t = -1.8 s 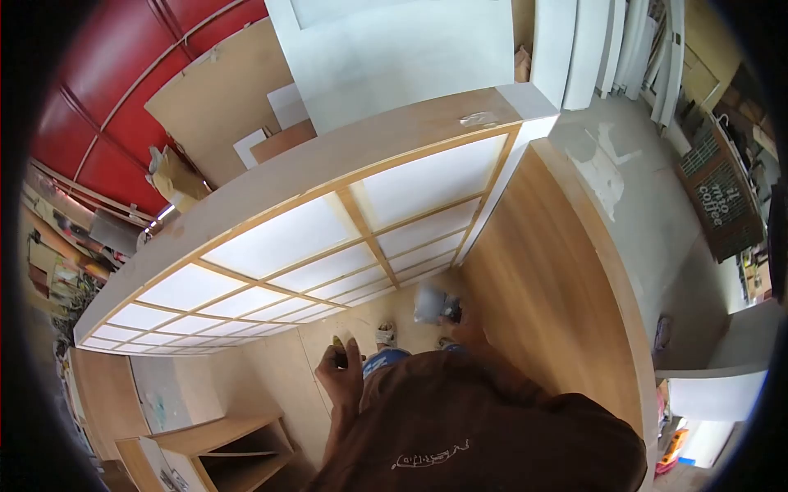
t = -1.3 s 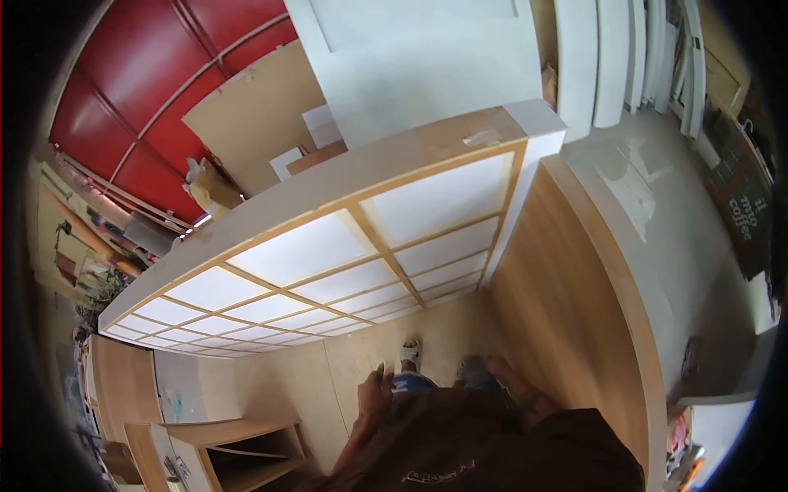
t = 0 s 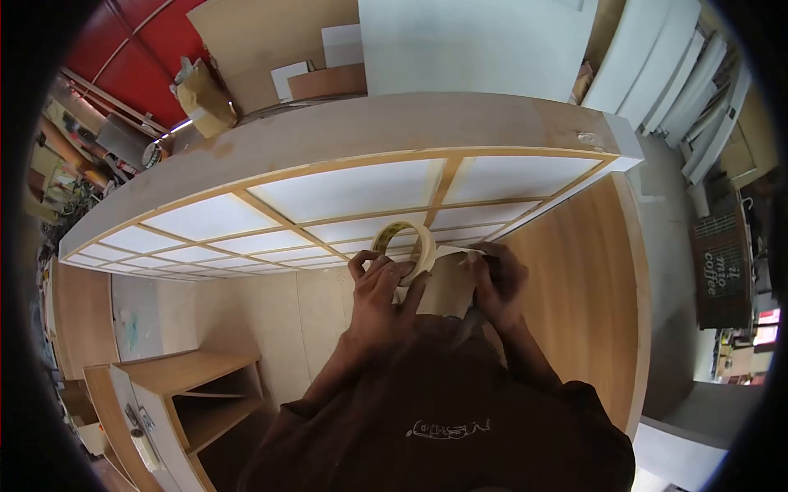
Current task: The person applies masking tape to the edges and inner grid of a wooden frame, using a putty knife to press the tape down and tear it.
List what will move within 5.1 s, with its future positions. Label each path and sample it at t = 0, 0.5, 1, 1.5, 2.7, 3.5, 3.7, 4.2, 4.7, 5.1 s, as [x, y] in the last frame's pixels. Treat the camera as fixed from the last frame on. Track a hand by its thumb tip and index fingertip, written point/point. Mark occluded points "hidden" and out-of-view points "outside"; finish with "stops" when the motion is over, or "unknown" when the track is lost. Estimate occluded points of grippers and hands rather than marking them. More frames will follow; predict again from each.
roll of beige masking tape: [404, 252] [409, 260] [383, 259] [386, 231] [451, 215] [477, 197] [479, 197] [467, 199] [465, 209] [458, 214]
metal putty knife: [472, 320] [483, 304] [570, 266] [584, 210] [612, 208] [648, 238] [644, 230] [638, 219] stops
left hand: [421, 273]/[413, 269] [419, 285]/[408, 276] [398, 275]/[378, 273] [407, 233]/[400, 250] [463, 222]/[458, 232] [491, 215]/[486, 216] [486, 212]/[487, 213] [475, 203]/[469, 216] [472, 211]/[468, 228] [467, 214]/[459, 229]
right hand: [473, 255]/[475, 234] [485, 238]/[486, 232] [585, 208]/[584, 206] [613, 167]/[615, 164] [648, 171]/[647, 172] [641, 186]/[638, 184] [641, 179]/[639, 177] [640, 165]/[636, 162] stops

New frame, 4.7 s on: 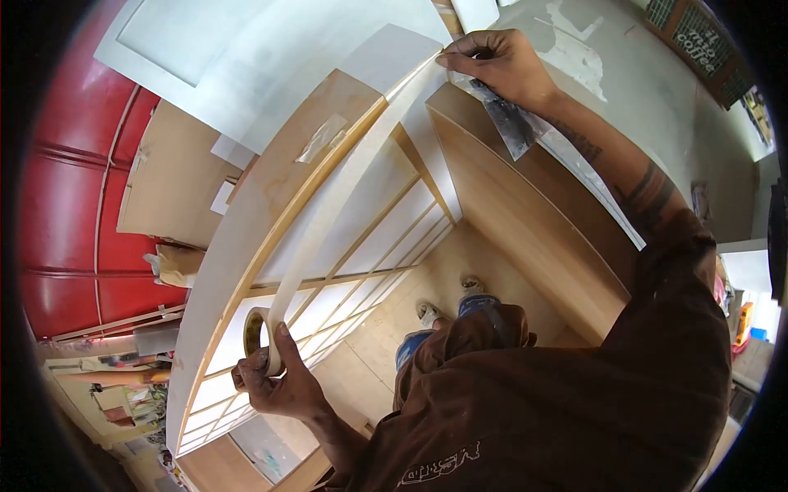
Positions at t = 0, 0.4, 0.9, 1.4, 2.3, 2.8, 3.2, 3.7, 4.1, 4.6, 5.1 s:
roll of beige masking tape: [262, 341] [266, 344] [266, 346] [267, 345] [263, 337] [255, 310] [253, 307] [253, 306] [251, 310] [249, 308] [249, 304]
metal putty knife: [510, 121] [509, 121] [506, 121] [505, 119] [509, 113] [514, 116] [517, 115] [520, 110] stops
left hand: [277, 329]/[273, 353] [279, 331]/[274, 354] [280, 333]/[276, 355] [282, 333]/[276, 355] [277, 315]/[277, 342] [256, 285]/[265, 327] [253, 277]/[261, 320] [255, 277]/[263, 313] [252, 279]/[263, 318] [248, 277]/[259, 314] [251, 280]/[259, 312]

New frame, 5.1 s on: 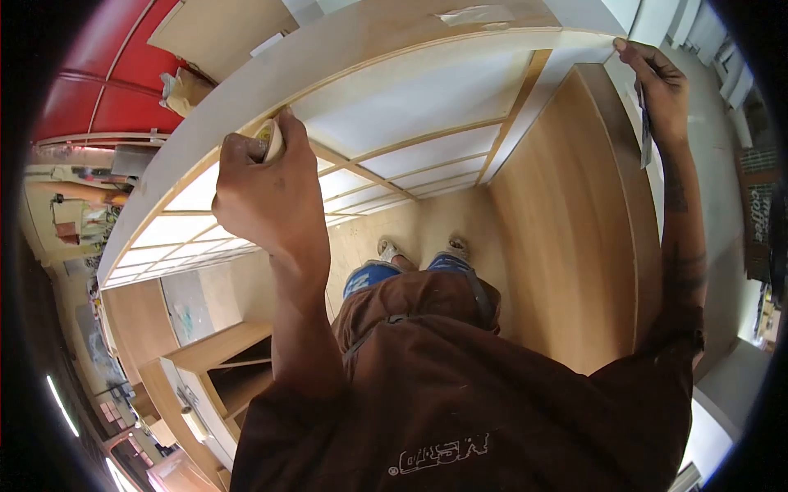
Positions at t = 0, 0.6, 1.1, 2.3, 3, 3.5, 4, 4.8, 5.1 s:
roll of beige masking tape: [268, 140] [269, 140] [268, 140] [262, 148] [263, 147] [264, 149] [264, 148] [263, 150] [261, 164]
metal putty knife: [645, 133] [646, 132] [657, 129] [526, 103] [524, 103] [525, 103] [522, 101] [617, 121] [624, 121]
left hand: [287, 113]/[275, 155] [287, 107]/[273, 154] [284, 110]/[273, 153] [278, 114]/[268, 150] [277, 116]/[269, 150] [280, 121]/[267, 153] [279, 117]/[269, 148] [284, 114]/[269, 151] [283, 130]/[266, 182]
right hand: [620, 45]/[619, 45] [621, 45]/[618, 45] [621, 43]/[623, 34] [452, 47]/[439, 10] [448, 52]/[441, 12] [451, 44]/[440, 9] [445, 50]/[445, 9] [556, 48]/[545, 7] [567, 38]/[565, 10]

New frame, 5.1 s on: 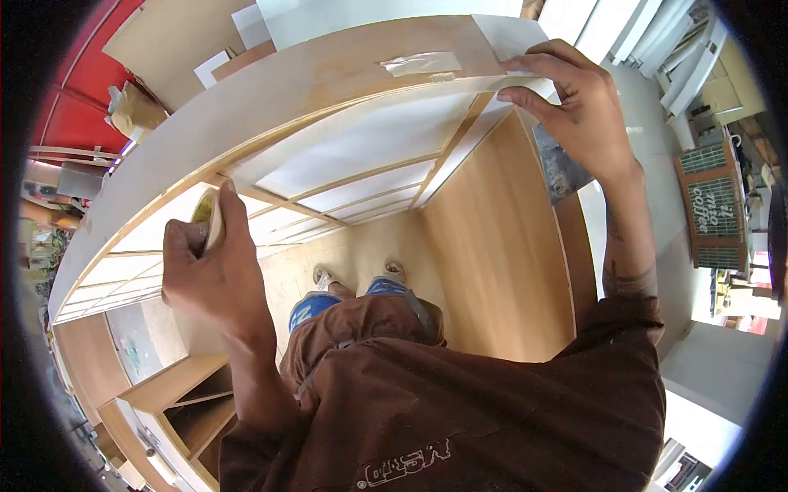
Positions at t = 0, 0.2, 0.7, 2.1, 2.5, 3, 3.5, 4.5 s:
roll of beige masking tape: [207, 220] [212, 246] [207, 214] [203, 207] [204, 205] stops
metal putty knife: [559, 167] [554, 161] [552, 160] [502, 156] [502, 155] [499, 157] [456, 178] [375, 180]
left hand: [227, 184]/[213, 239] [232, 208]/[221, 267] [229, 177]/[215, 235] [224, 170]/[212, 218] [223, 171]/[211, 218] [220, 172]/[210, 211] stops
right hand: [511, 87]/[512, 59] [505, 82]/[511, 59] [503, 78]/[511, 60] [444, 91]/[449, 60] [442, 88]/[448, 60] [432, 90]/[452, 63] [365, 113]/[369, 85] [291, 133]/[292, 106]

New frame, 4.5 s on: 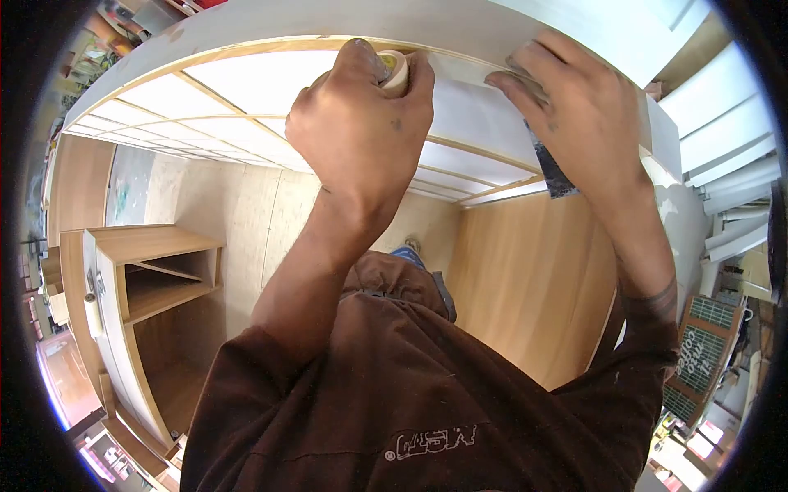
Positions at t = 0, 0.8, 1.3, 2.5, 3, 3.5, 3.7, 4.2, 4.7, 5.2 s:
roll of beige masking tape: [387, 74] [392, 73] [393, 73] [238, 115] [182, 96] [150, 111] [146, 119] [142, 113] [146, 104] [149, 99]
metal putty knife: [554, 167] [551, 161] [544, 149] [548, 146] [538, 144] [543, 146] [539, 145] [541, 143] [549, 146] [550, 148]
left hand: [415, 58]/[383, 79] [421, 54]/[382, 81] [424, 52]/[384, 75] [259, 136]/[235, 140] [194, 109]/[176, 114] [166, 100]/[148, 107] [161, 109]/[143, 123] [158, 102]/[142, 108] [165, 78]/[151, 100] [166, 76]/[151, 94]
right hand: [508, 80]/[526, 62] [491, 67]/[518, 52] [460, 60]/[470, 18] [465, 58]/[480, 34] [466, 58]/[486, 49] [471, 64]/[494, 57] [468, 58]/[497, 54] [474, 62]/[494, 53] [489, 70]/[509, 58] [494, 72]/[510, 60]

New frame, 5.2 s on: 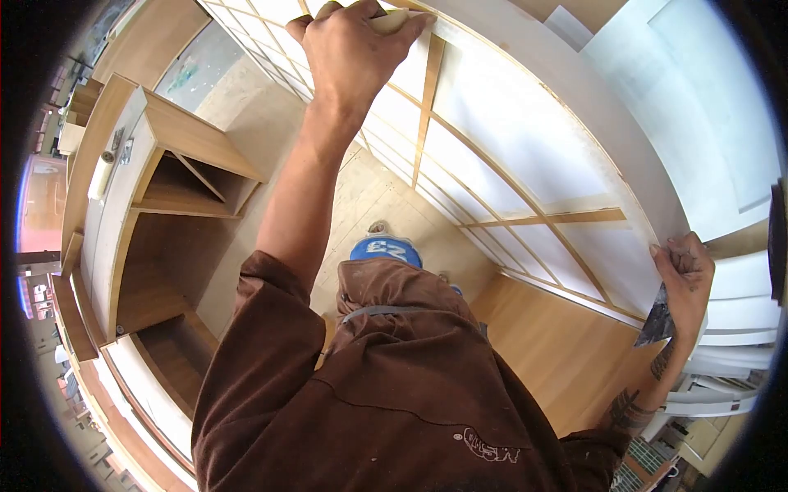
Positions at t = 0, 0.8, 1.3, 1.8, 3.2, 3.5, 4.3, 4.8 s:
roll of beige masking tape: [388, 22] [392, 21] [395, 22] [394, 19] [399, 24] [399, 25] [348, 29] [244, 14]
metal putty knife: [656, 320] [656, 318] [658, 321] [660, 316] [525, 82] [527, 85] [527, 75] [531, 74]
left hand: [434, 22]/[391, 18] [432, 21]/[392, 14] [431, 16]/[386, 14] [434, 20]/[388, 23] [427, 23]/[393, 23] [421, 17]/[391, 26] [349, 57]/[338, 44] [250, 21]/[234, 21]
right hand: [656, 252]/[671, 255] [657, 251]/[671, 253] [656, 248]/[668, 251] [654, 242]/[672, 253] [451, 22]/[499, 22] [451, 17]/[491, 16] [476, 35]/[496, 25] [493, 51]/[505, 33]

